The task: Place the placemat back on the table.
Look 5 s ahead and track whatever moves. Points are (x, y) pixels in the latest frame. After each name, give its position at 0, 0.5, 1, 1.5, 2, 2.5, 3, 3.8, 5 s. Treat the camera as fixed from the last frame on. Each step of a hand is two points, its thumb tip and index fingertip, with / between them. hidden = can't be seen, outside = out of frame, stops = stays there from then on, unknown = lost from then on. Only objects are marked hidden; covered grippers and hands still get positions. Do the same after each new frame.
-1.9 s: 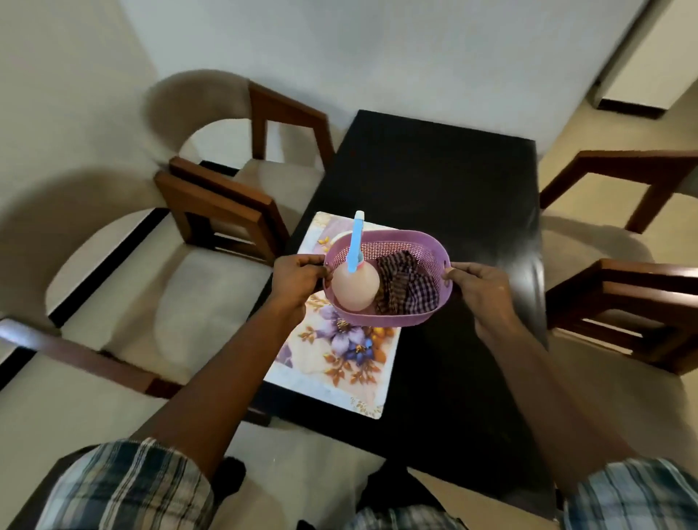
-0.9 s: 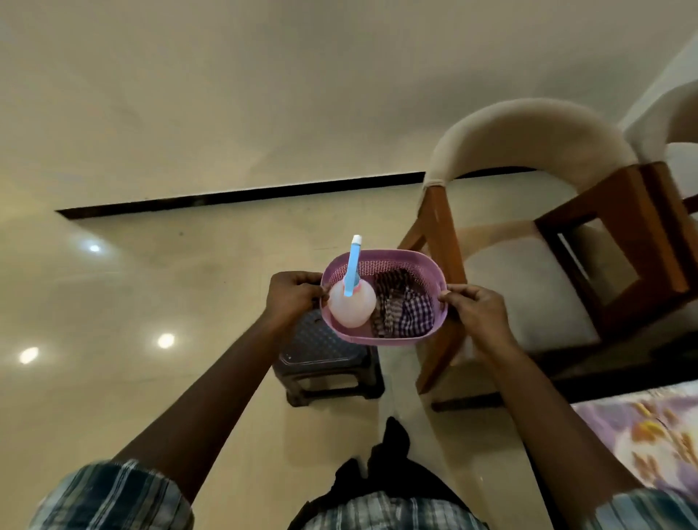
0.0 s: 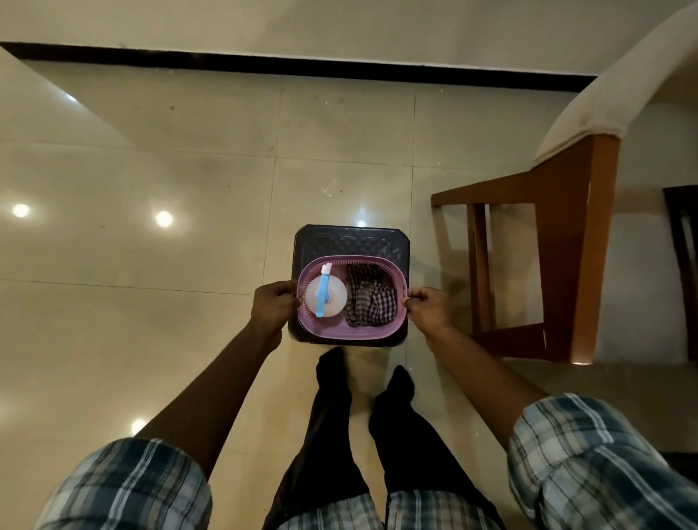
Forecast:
pink basket with spray bottle and cloth: (352, 297) (349, 293) (376, 302) (376, 302) hidden hidden hidden hidden hidden
left hand: (302, 301)/(307, 290) (295, 285)/(294, 278) (434, 276)/(450, 267) outside outside outside outside outside outside
right hand: (403, 305)/(400, 298) (402, 302)/(399, 293) (513, 330)/(513, 312) outside outside outside outside outside outside

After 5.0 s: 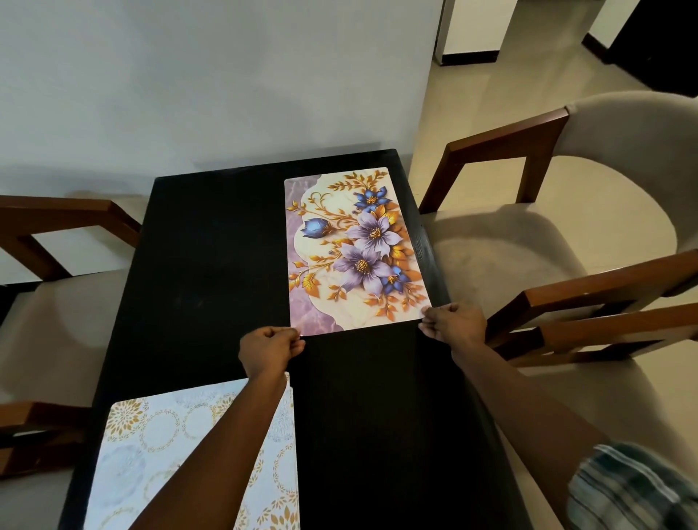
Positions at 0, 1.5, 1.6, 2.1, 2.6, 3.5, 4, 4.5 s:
white placemat with gold circles: (191, 497) outside outside outside outside (201, 310) (209, 273) (205, 271)
left hand: (294, 334)/(291, 334) outside outside outside outside (92, 425)/(92, 413) (116, 367)/(114, 360) (120, 367)/(116, 361)
right hand: (426, 311)/(431, 315) outside outside outside outside (267, 390)/(272, 389) (271, 349)/(277, 355) (272, 348)/(280, 355)

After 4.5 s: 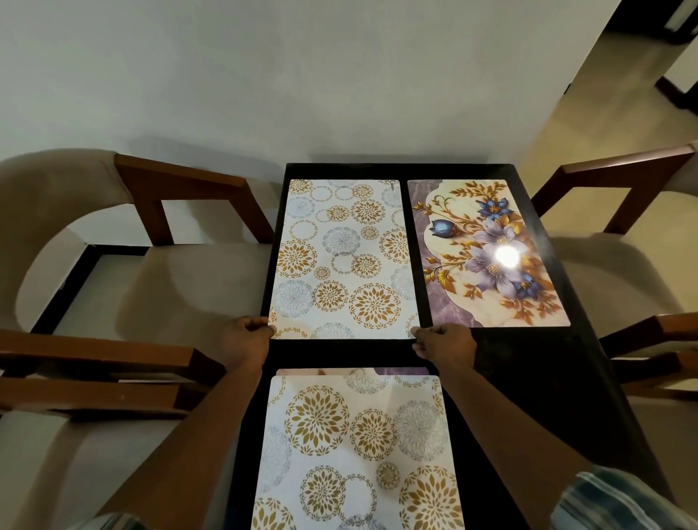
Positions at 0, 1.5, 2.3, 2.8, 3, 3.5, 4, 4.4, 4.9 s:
white placemat with gold circles: (358, 483) (358, 483) (355, 485) (338, 521) outside outside outside (460, 500) (523, 488)
purple floral placemat: (349, 372) (349, 372) (349, 372) (349, 372) (349, 372) (349, 372) (349, 372) (328, 504) outside
left hand: (275, 327)/(269, 322) (275, 328)/(265, 324) outside outside outside outside outside outside outside
right hand: (415, 331)/(423, 339) (417, 332)/(425, 340) outside outside outside outside outside outside outside

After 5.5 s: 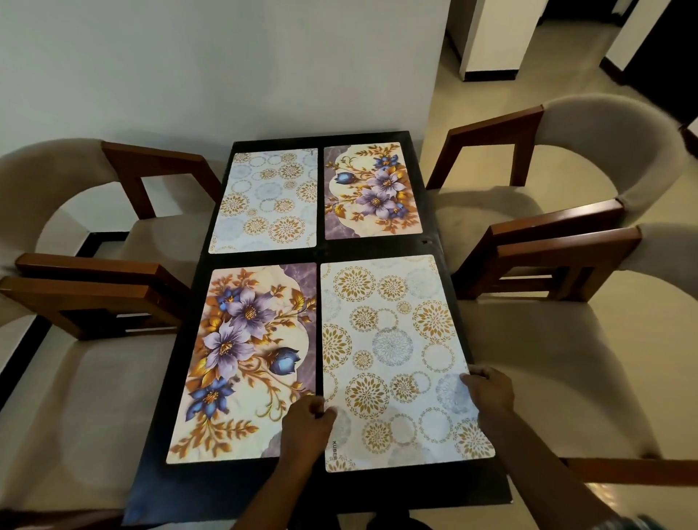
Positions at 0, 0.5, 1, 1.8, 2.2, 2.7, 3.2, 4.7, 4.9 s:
left hand: (333, 409)/(326, 404) (328, 399)/(325, 395) (325, 393)/(323, 393) (321, 391)/(319, 396) (221, 415)/(211, 410) (185, 432)/(172, 425) (183, 434)/(177, 436) (170, 444)/(168, 442) (170, 443)/(166, 440)
right hand: (462, 376)/(464, 371) (463, 373)/(466, 368) (459, 368)/(464, 369) (460, 369)/(466, 368) (370, 384)/(371, 376) (293, 438)/(312, 416) (298, 439)/(308, 435) (301, 431)/(307, 425) (303, 431)/(305, 427)

